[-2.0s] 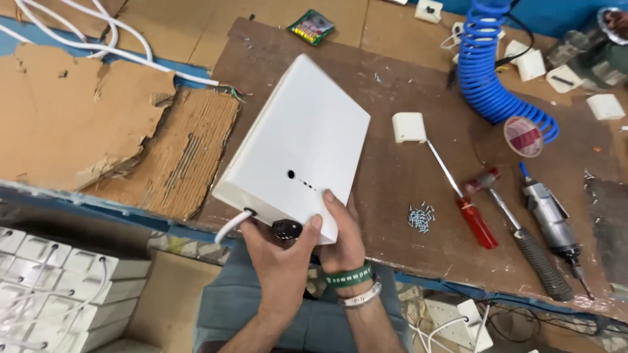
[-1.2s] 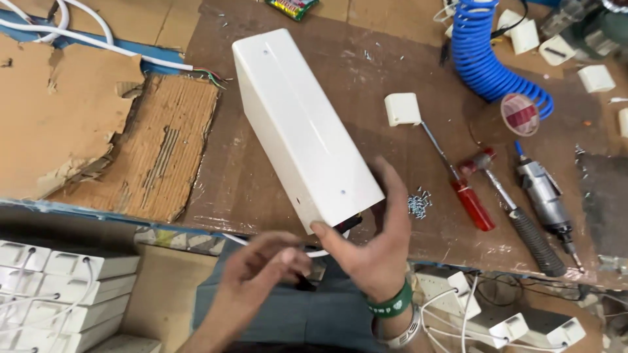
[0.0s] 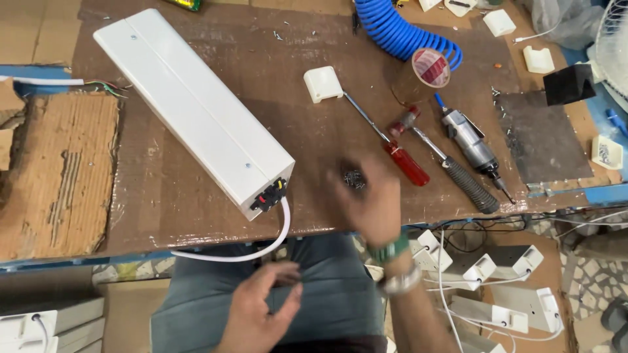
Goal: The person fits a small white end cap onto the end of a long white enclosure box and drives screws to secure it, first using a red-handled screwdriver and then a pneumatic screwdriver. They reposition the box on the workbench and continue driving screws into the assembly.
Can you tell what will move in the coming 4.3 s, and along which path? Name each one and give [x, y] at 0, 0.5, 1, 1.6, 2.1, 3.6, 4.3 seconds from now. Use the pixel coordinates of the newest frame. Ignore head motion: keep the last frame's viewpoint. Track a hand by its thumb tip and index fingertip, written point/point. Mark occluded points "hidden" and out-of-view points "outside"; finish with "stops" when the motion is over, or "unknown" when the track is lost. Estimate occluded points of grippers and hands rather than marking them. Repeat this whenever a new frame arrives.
small white end cap: [323, 84] [311, 91] [324, 226] [322, 204] [323, 205] [378, 206] [376, 196]
left hand: [296, 287]/[289, 266] [314, 301]/[310, 283] [324, 234]/[328, 224] [327, 214]/[322, 203] [329, 215]/[326, 207] [319, 174]/[319, 165] [350, 214]/[345, 205]
right hand: [330, 177]/[344, 157] [305, 108]/[329, 81] [336, 252]/[353, 207] [352, 183]/[356, 174] [342, 193]/[343, 184] [392, 210]/[381, 205] [385, 203]/[377, 199]

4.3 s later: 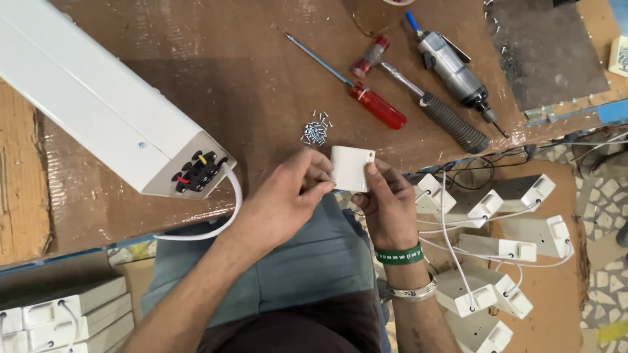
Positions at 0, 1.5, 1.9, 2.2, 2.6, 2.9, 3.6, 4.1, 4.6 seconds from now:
small white end cap: [352, 169] [335, 184] [332, 208] [322, 209] [290, 193] [258, 185] [251, 178] [257, 179] [242, 179]
red-handled screwdriver: [360, 93] [360, 93] [360, 93] [360, 93] [359, 126] [376, 188] [367, 239] [371, 238] [347, 255]
left hand: [330, 185]/[326, 173] [324, 198]/[333, 187] [301, 201]/[337, 205] [291, 201]/[335, 203] [257, 195]/[300, 183] [226, 190]/[265, 171] [218, 186]/[254, 168] [226, 187]/[259, 171] [212, 191]/[242, 168]
right hand: [376, 168]/[368, 162] [350, 188]/[353, 176] [344, 203]/[345, 178] [341, 201]/[343, 177] [370, 136]/[378, 116] [400, 200]/[396, 189] [389, 244]/[394, 214] [396, 242]/[390, 215] [374, 257]/[377, 220]

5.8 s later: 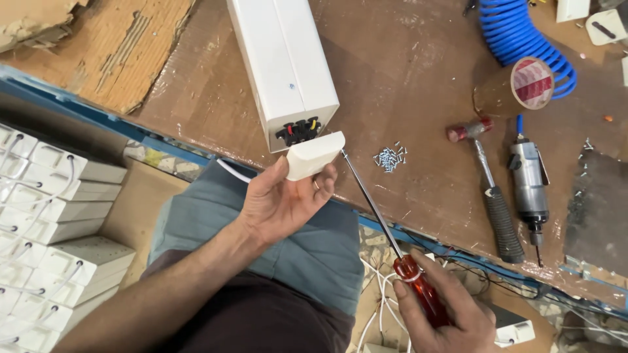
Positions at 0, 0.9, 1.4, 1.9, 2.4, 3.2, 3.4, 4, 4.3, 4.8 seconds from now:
small white end cap: [315, 156] [319, 150] [323, 148] [326, 148] [325, 146] [325, 143] [322, 144] [318, 144] [316, 142] [308, 136]
red-handled screwdriver: [406, 268] [391, 259] [392, 261] [395, 264] [397, 264] [394, 257] [391, 262] [392, 249] [394, 250] [413, 269]
left hand: [279, 164]/[318, 144] [285, 154]/[325, 146] [289, 151]/[330, 150] [292, 150]/[334, 149] [288, 146]/[332, 146] [288, 148]/[327, 144] [286, 146]/[327, 140] [285, 150]/[325, 141] [282, 147]/[321, 142] [330, 184]/[355, 163]
right hand: [398, 288]/[420, 252] [385, 283]/[407, 254] [388, 282]/[412, 255] [393, 286]/[416, 263] [400, 282]/[420, 269] [396, 278]/[409, 268] [411, 281]/[401, 286] [389, 261]/[411, 250] [406, 258]/[396, 261] [423, 279]/[413, 271]

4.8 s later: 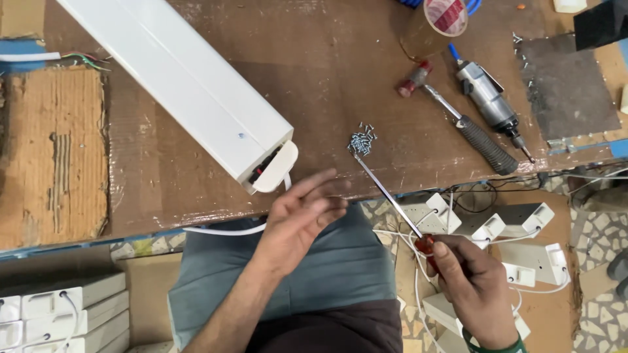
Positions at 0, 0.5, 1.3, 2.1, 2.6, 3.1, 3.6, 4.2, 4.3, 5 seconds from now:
small white end cap: [276, 167] [276, 167] [276, 167] [278, 168] [284, 166] [283, 167] [295, 162] [289, 165] [291, 165] [297, 167]
red-handled screwdriver: [426, 244] [438, 246] [362, 272] [365, 261] [371, 262] [370, 263] [358, 270] [361, 267] [364, 267] [372, 262]
left hand: [314, 202]/[330, 169] [355, 164]/[351, 145] [239, 198]/[272, 177] [256, 207]/[275, 180] [264, 204]/[284, 183] [262, 205]/[281, 183] [281, 201]/[292, 186] [274, 214]/[276, 181] [278, 213]/[279, 183] [285, 213]/[276, 183]
right hand: [439, 248]/[427, 243] [449, 252]/[439, 248] [359, 287]/[364, 267] [363, 274]/[366, 255] [369, 275]/[373, 257] [368, 275]/[369, 259] [365, 270]/[350, 278] [369, 265]/[353, 271] [372, 266]/[354, 273] [370, 271]/[374, 254]

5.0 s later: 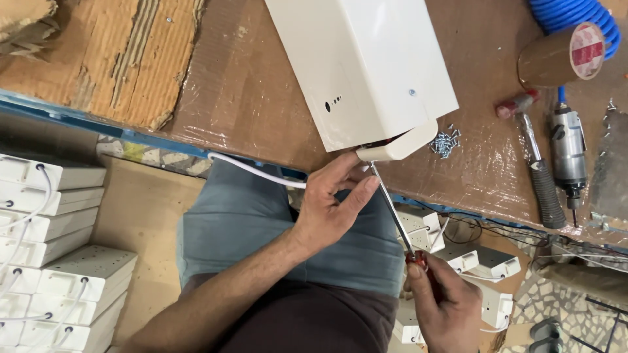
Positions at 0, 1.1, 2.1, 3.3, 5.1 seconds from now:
small white end cap: [399, 142] [400, 143] [399, 139] [400, 156] hidden
left hand: [374, 183]/[372, 150] [377, 181]/[377, 153] [378, 175]/[384, 152] [367, 177]/[377, 160] unknown
right hand: [412, 267]/[417, 253] [406, 268]/[420, 256] [415, 259]/[398, 255] [410, 279]/[418, 263] unknown

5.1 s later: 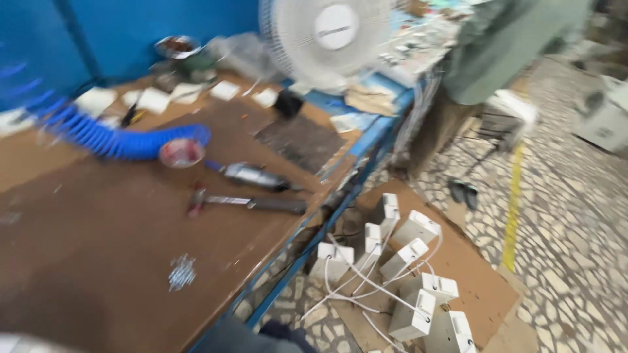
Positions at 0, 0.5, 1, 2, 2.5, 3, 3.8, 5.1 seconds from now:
long white enclosure box: [25, 345] [25, 345] [32, 273] [24, 307] [25, 293] [8, 297] [24, 287] outside
small white end cap: hidden [79, 329] [79, 329] [125, 294] [127, 279] [107, 279] [80, 275] [72, 282]
red-handled screwdriver: hidden outside outside [258, 301] [246, 282] [238, 284] [229, 278] [232, 281]

